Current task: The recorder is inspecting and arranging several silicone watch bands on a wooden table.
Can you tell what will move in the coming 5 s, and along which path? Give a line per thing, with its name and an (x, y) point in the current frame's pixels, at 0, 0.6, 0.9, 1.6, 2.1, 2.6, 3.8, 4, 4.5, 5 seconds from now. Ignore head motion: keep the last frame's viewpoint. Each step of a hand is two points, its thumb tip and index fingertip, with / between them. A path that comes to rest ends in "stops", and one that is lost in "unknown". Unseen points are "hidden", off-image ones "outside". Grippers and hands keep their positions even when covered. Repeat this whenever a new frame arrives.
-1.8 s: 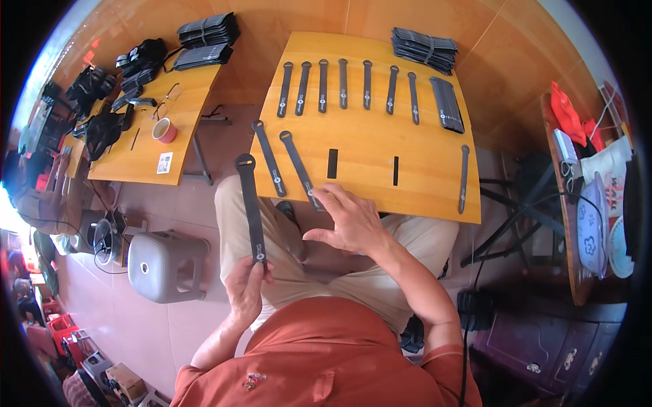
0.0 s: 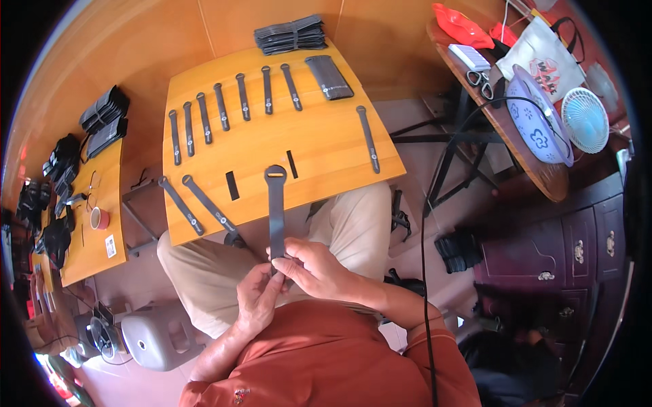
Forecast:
dark gray strap with white logo: (276, 217) (411, 254) (474, 248) (516, 155) (527, 152) (525, 150) (523, 141) (525, 145) (544, 167) (560, 192)
left hand: (279, 276)/(283, 267) (298, 276)/(301, 266) (305, 276)/(308, 268) (299, 275)/(301, 267) (303, 274)/(304, 267) (303, 275)/(306, 267) (305, 270)/(306, 262) stops
right hand: (277, 263)/(273, 255) (436, 274)/(431, 270) (479, 270)/(478, 268) (523, 181)/(524, 171) (542, 181)/(542, 168) (541, 175)/(539, 158) (535, 162)/(535, 156) (537, 170)/(537, 162) (554, 194)/(555, 187) (562, 212)/(563, 210)

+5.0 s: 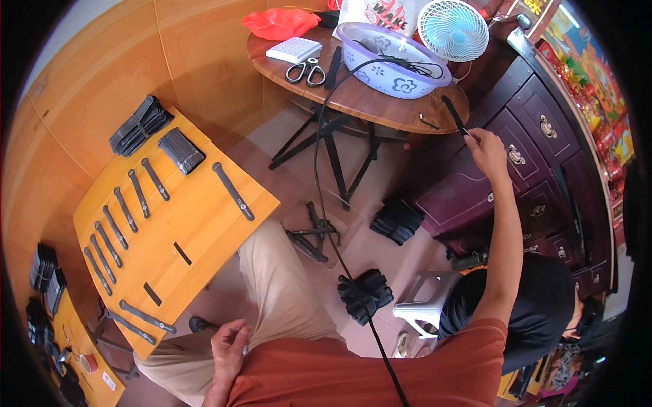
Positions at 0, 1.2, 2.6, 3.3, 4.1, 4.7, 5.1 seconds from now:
dark gray strap with white logo: (146, 316) (146, 316) (146, 316) (144, 324) (178, 329) (165, 352) (157, 351)
dark gray strap with white logo: (129, 326) (129, 326) (129, 326) (129, 326) (134, 319) (150, 351) (148, 352)
left hand: (245, 329)/(244, 323) (247, 332)/(246, 325) (170, 358)/(166, 351) (170, 339)/(175, 328) (140, 328)/(146, 326) (167, 351)/(171, 346) (170, 351)/(182, 351)
right hand: (468, 135)/(469, 132) (441, 92)/(445, 90) (192, 333)/(181, 325) (173, 320)/(163, 318) (215, 328)/(208, 318) (189, 348)/(167, 348) (194, 349)/(175, 353)

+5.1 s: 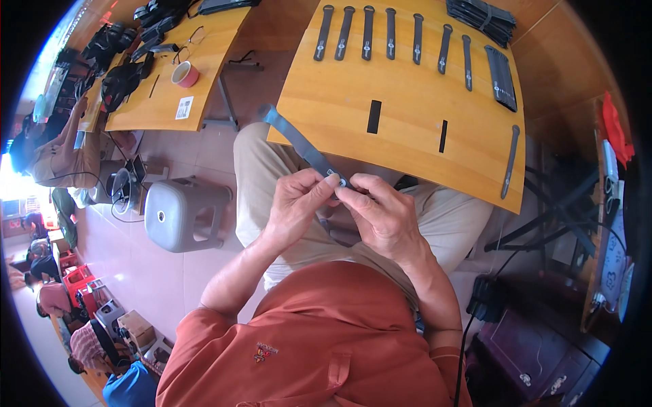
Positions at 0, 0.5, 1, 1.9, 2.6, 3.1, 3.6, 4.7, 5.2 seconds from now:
dark gray strap with white logo: (314, 159) (316, 165) (311, 189) (431, 219) (407, 219) (370, 208) (383, 200) (410, 118) (409, 118)
dark gray strap with white logo: (305, 149) (310, 157) (298, 182) (296, 122) (299, 118) (294, 121) stops
left hand: (330, 177)/(338, 191) (339, 183)/(341, 193) (328, 190)/(334, 195) (274, 140)/(266, 135) (283, 131)/(268, 119) (385, 218)/(384, 190) (373, 181)/(383, 176) (363, 101)/(364, 101) (361, 104)/(359, 102)
right hand: (353, 206)/(342, 189) (346, 205)/(356, 184) (374, 193)/(375, 188) (466, 210)/(460, 202) (434, 208)/(431, 199) (409, 220)/(384, 201) (392, 209)/(385, 207) (456, 130)/(456, 126) (457, 131)/(458, 128)

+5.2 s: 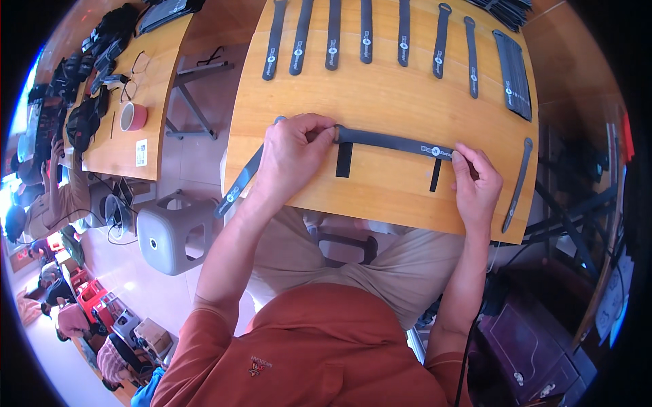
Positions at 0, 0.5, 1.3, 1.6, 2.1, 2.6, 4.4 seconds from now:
right hand: (455, 154)/(457, 148) (456, 158)/(457, 150) (453, 155)/(456, 149) (455, 155)/(459, 149) (453, 155)/(456, 149) (452, 155)/(455, 150) (417, 171)/(437, 144)

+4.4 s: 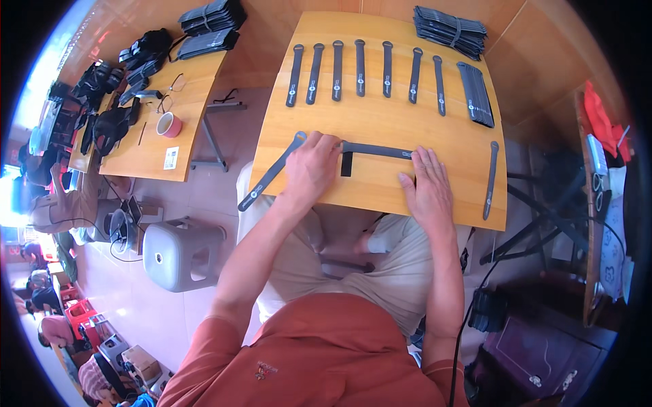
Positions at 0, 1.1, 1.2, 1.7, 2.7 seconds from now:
dark gray strap with white logo: (271, 173) (368, 179) (379, 171) (386, 159) (384, 161)
left hand: (336, 150)/(332, 143) (325, 152)/(326, 156) (330, 153)/(331, 157) stops
right hand: (404, 176)/(418, 154) (397, 193)/(393, 189) (412, 180)/(410, 177) (426, 161)/(428, 156) (434, 162)/(434, 158)

